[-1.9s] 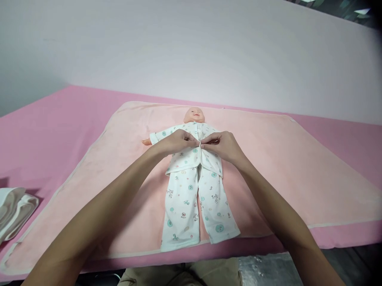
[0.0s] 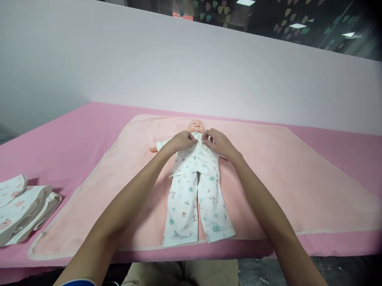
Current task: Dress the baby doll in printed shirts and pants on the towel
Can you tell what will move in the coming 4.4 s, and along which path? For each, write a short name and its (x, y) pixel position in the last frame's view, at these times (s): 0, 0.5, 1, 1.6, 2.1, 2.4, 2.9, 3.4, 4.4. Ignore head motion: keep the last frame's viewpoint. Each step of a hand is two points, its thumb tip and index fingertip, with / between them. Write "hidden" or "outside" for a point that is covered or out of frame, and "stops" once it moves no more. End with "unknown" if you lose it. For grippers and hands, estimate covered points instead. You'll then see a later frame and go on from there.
left hand: (198, 144)/(191, 145) (199, 144)/(192, 145) (199, 143)/(192, 145) (200, 144)/(196, 144) (196, 136)/(193, 135) (196, 133)/(197, 133) (197, 132)/(199, 134) (199, 132)/(198, 134) (196, 136)/(194, 134)
right hand: (205, 142)/(203, 141) (202, 143)/(203, 140) (201, 143)/(201, 141) (200, 144)/(202, 143) (203, 138)/(202, 133) (201, 133)/(202, 132) stops

